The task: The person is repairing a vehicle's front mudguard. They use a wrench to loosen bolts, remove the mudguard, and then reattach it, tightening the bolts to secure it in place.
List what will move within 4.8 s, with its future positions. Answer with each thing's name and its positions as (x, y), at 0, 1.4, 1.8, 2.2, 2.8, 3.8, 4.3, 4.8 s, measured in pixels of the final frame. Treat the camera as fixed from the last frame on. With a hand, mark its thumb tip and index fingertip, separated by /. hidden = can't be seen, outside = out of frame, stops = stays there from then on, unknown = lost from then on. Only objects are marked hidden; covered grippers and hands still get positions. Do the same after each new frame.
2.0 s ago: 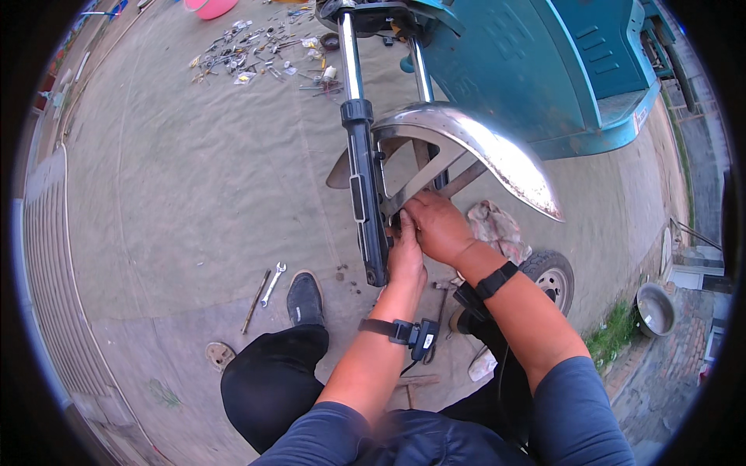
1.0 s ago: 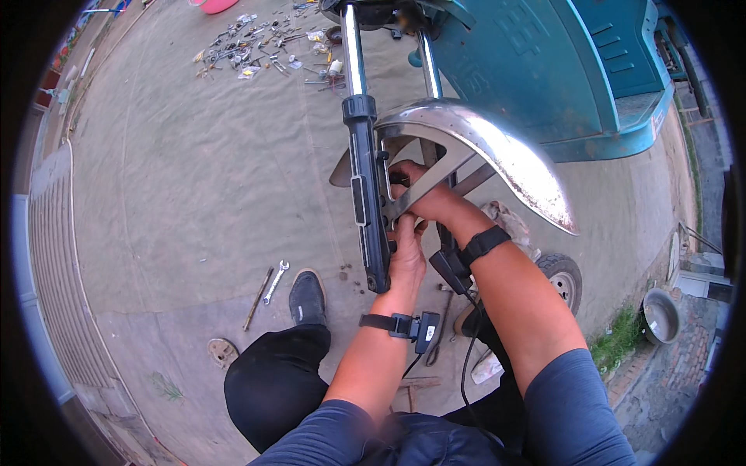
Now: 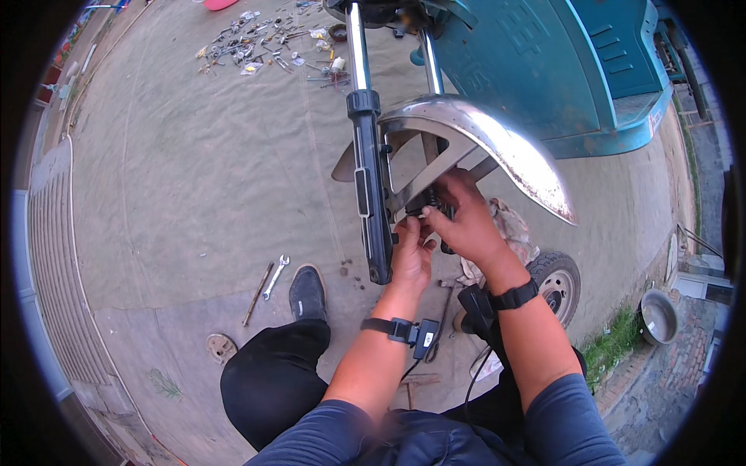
black folding hex wrench set: (424, 202) (410, 229) (405, 223) (407, 219) (409, 214) (405, 177) (411, 188) (422, 213)
left hand: (409, 217)/(415, 213) (397, 222)/(400, 216) (389, 221)/(397, 216) (387, 219)/(390, 205) (398, 214)/(411, 201) (395, 201)/(405, 191) (399, 205)/(408, 198) (394, 209)/(409, 199)
right hand: (429, 209)/(434, 176) (420, 244)/(411, 202) (405, 232)/(407, 209) (404, 221)/(405, 201) (411, 225)/(410, 205) (396, 176)/(399, 164) (406, 181)/(402, 160) (424, 207)/(429, 190)

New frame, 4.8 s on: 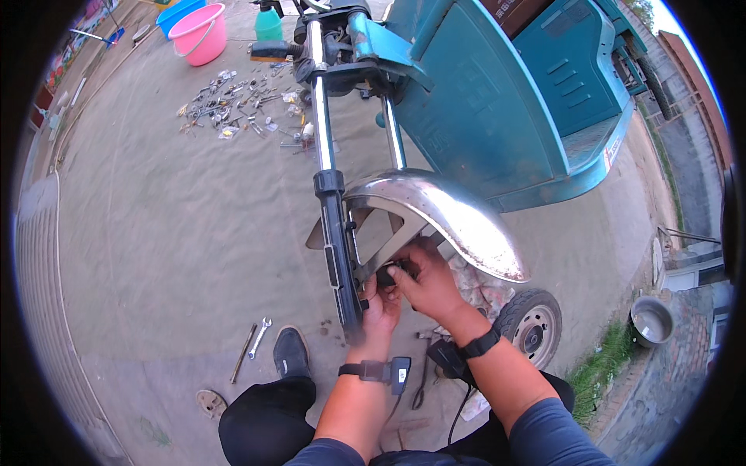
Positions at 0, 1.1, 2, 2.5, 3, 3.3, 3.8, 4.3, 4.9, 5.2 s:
black folding hex wrench set: (393, 275) (393, 289) (384, 287) (372, 285) (378, 282) (383, 280) (390, 277) (362, 250) (370, 259) (381, 258)
left hand: (367, 272)/(381, 262) (381, 290)/(387, 287) (371, 291)/(385, 293) (362, 296)/(375, 294) (360, 287)/(371, 273) (367, 282)/(379, 269) (376, 267)/(385, 262) (378, 264)/(371, 251) (386, 269)/(374, 255) (387, 277)/(376, 259)
right hand: (393, 271)/(397, 255) (392, 303)/(389, 274) (389, 311)/(377, 274) (377, 290)/(381, 275) (372, 280)/(376, 270) (375, 284)/(376, 267) (396, 283)/(387, 261) (363, 245)/(356, 229) (366, 237)/(358, 227) (384, 244)/(376, 227)

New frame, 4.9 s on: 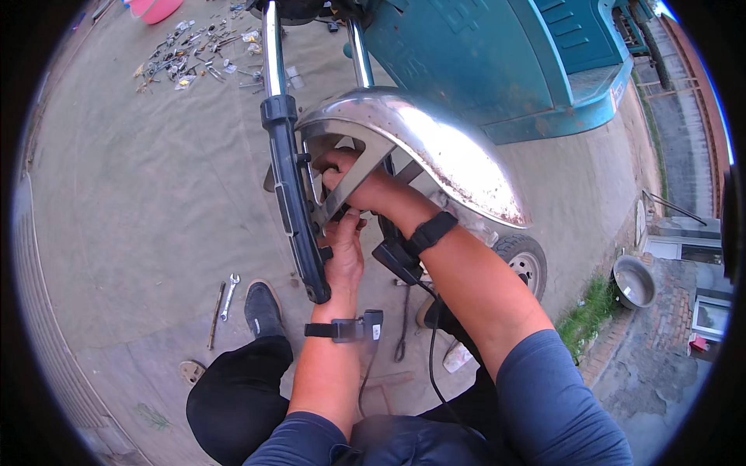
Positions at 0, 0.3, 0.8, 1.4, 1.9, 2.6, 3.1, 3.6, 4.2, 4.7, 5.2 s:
black folding hex wrench set: (335, 200) (346, 198) (361, 218) (355, 231) (351, 234) (344, 236) (334, 226) (336, 220) (345, 212) stops
left hand: (353, 211)/(340, 195) (354, 220)/(342, 199) (350, 233)/(352, 219) (335, 239)/(341, 220) (336, 238)/(343, 219) (330, 233)/(335, 218) (319, 232)/(333, 229) (320, 223)/(330, 209) (327, 214)/(335, 199) (333, 212)/(330, 198) (334, 210)/(330, 192)
right hand: (330, 175)/(320, 164) (348, 181)/(339, 163) (368, 236)/(372, 211) (377, 282)/(371, 262) (377, 288)/(365, 267) (351, 253)/(335, 219) (341, 231)/(338, 207) (341, 222)/(339, 204) (380, 217)/(357, 184) (320, 191)/(314, 184) (316, 186)/(321, 180)

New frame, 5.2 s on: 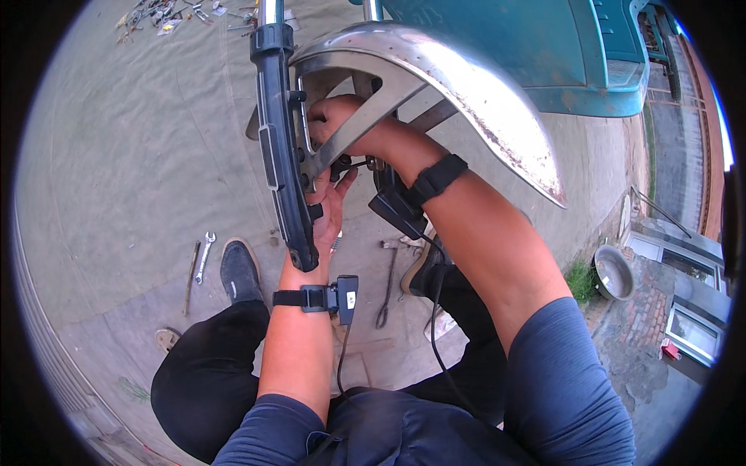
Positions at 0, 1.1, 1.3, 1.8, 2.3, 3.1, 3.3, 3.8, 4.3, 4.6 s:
chrome front mudguard: (443, 78) (443, 78) (443, 78) (443, 78) (443, 78) (446, 99) (448, 99) (446, 100) (413, 92) (387, 83)
black folding hex wrench set: (338, 163) (340, 148) (351, 156) (358, 175) (361, 171) (347, 166) (348, 167) (348, 174) (347, 183) (348, 183)
left hand: (325, 162)/(320, 142) (319, 153)/(324, 136) (320, 152)/(327, 130) (343, 187)/(360, 171) (328, 141)/(360, 146) (338, 137)/(340, 146) (338, 137)/(341, 145) (338, 144)/(341, 153) (340, 158)/(347, 169) (343, 158)/(352, 174)
right hand: (306, 133)/(310, 128) (333, 137)/(321, 104) (343, 154)/(339, 108) (353, 198)/(368, 155) (395, 189)/(380, 154) (548, 132)/(509, 103) (549, 136)/(511, 104) (546, 135)/(510, 104) (499, 141)/(466, 120) (387, 147)/(376, 138)

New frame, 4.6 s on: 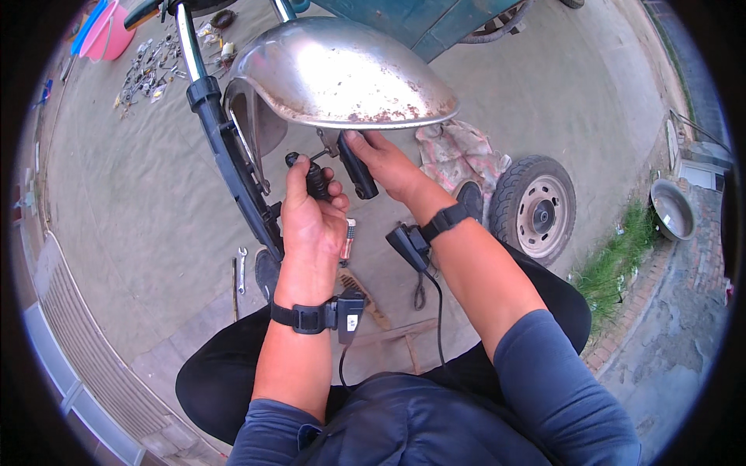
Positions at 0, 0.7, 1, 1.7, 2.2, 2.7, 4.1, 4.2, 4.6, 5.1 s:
chrome front mudguard: (340, 72) (340, 81) (341, 87) (346, 95) (341, 85) (334, 84) (344, 82) (343, 80) (337, 67) (337, 67)
left hand: (299, 157)/(314, 168) (311, 183)/(312, 172) (312, 188)/(300, 167) (322, 186)/(292, 166) (313, 186)/(290, 170) (290, 195)/(313, 192) (279, 175)/(301, 169) (280, 175)/(301, 168) (289, 173)/(308, 153) (298, 172)/(302, 156)
right hand: (347, 132)/(349, 126) (331, 143)/(336, 148) (338, 152)/(335, 142) (342, 157)/(333, 138) (325, 144)/(335, 139) (319, 143)/(334, 133) (334, 148)/(339, 136) (348, 146)/(356, 131) (294, 183)/(285, 158) (294, 183)/(292, 164)

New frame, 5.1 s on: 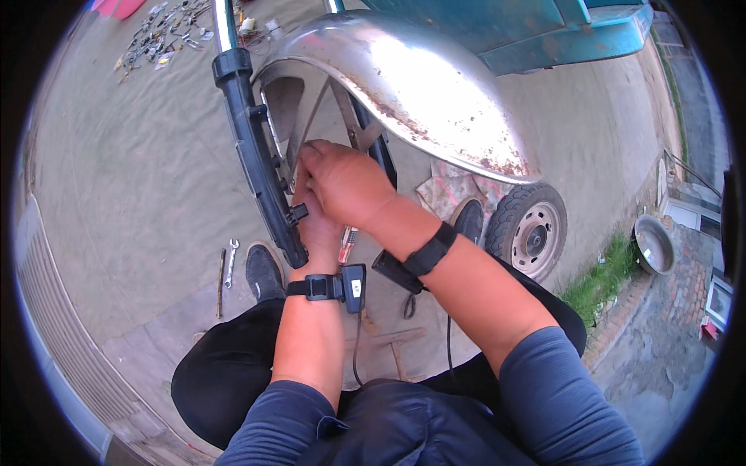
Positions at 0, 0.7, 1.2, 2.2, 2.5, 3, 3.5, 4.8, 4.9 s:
left hand: (316, 170)/(321, 153) (315, 163)/(345, 159) (312, 167)/(329, 162) (303, 166)/(327, 160) (303, 157)/(325, 164) (301, 149)/(326, 145) (317, 168)/(344, 179) (312, 163)/(340, 176) (310, 166)/(338, 171)
right hand: (313, 182)/(313, 160) (301, 161)/(308, 158) (304, 152)/(305, 150) (290, 129)/(287, 130) (294, 114)/(288, 114) (307, 128)/(303, 112) (306, 136)/(310, 128) (311, 129)/(321, 125) (310, 130)/(320, 125)

